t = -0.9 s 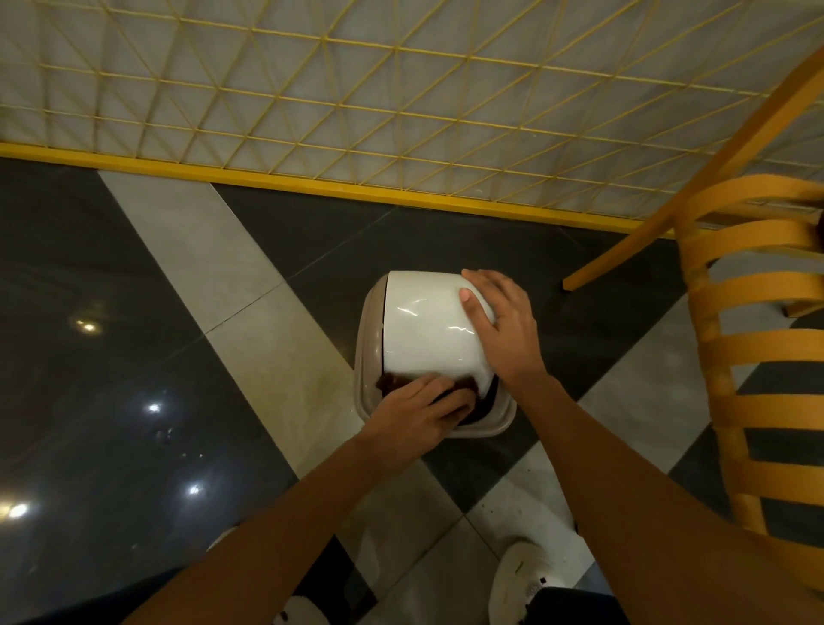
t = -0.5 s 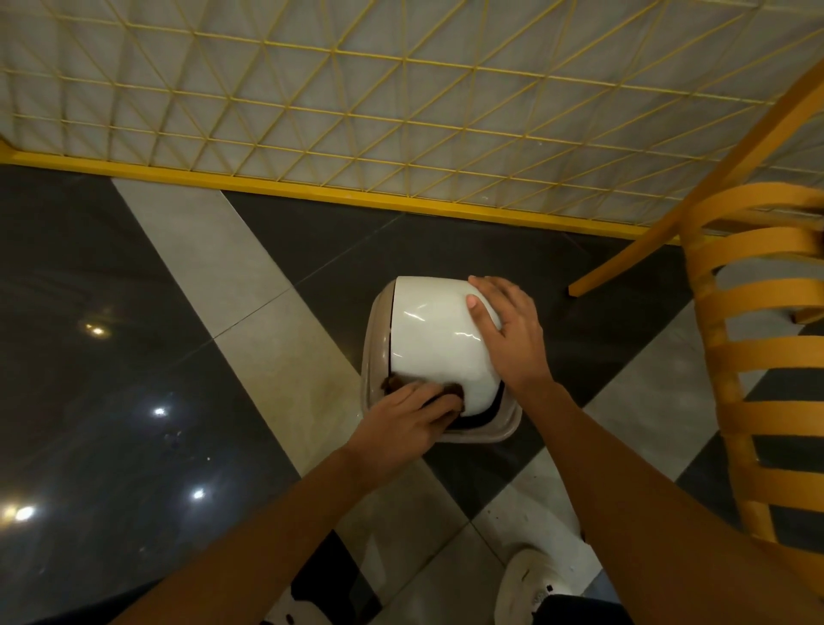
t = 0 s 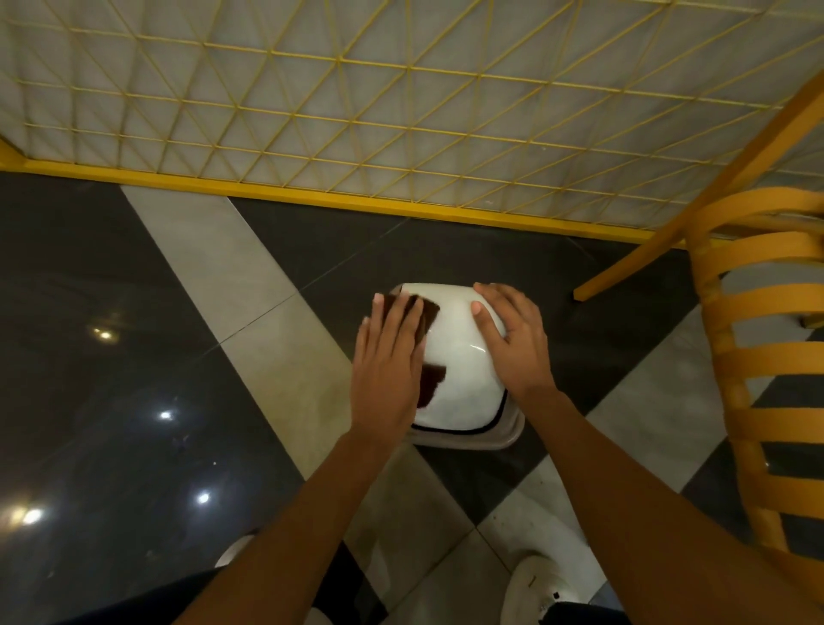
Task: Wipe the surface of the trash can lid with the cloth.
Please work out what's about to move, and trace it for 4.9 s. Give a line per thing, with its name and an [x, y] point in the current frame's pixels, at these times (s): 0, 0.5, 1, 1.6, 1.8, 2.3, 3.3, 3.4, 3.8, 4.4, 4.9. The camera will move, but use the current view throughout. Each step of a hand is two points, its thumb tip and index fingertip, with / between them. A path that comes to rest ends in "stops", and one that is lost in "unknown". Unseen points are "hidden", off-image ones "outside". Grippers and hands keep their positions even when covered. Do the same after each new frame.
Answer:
dark brown cloth: [420, 345] [422, 319] [426, 321] [442, 326] [414, 313] [377, 363] [377, 347] [380, 340] [386, 406] [405, 315] [419, 318]
left hand: [432, 352]/[414, 309] [413, 271]/[408, 261] [423, 272]/[417, 260] [468, 290]/[464, 259] [417, 268]/[413, 270] [369, 333]/[373, 331] [369, 316]/[372, 312] [374, 312]/[373, 303] [377, 398]/[352, 377] [460, 291]/[456, 265] [480, 302]/[480, 267]

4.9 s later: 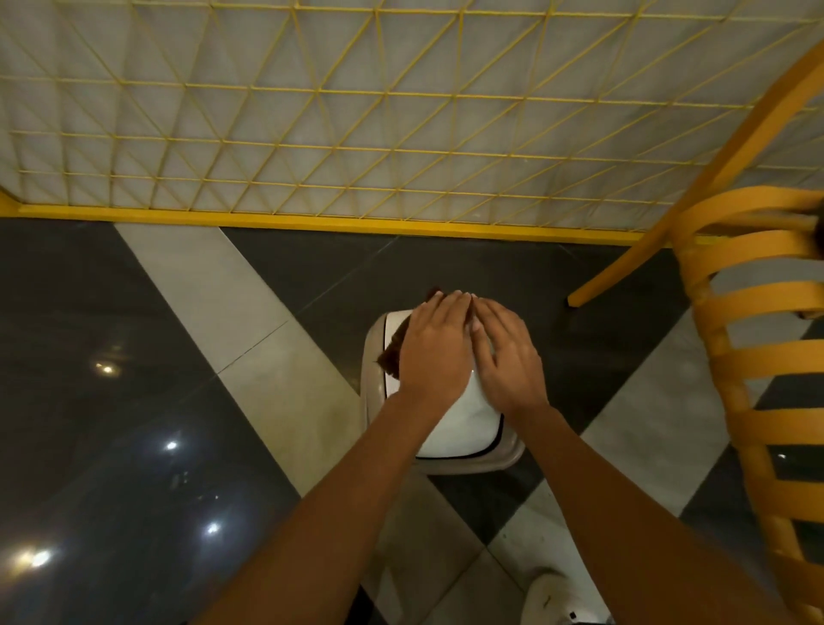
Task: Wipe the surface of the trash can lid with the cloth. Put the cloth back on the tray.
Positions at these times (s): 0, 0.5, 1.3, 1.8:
dark brown cloth: [409, 340] [439, 341] [518, 237] outside
left hand: [469, 321]/[467, 285] [422, 314]/[410, 301] [511, 188]/[494, 179] outside
right hand: [474, 325]/[473, 296] [475, 314]/[475, 294] [559, 224]/[541, 211] outside

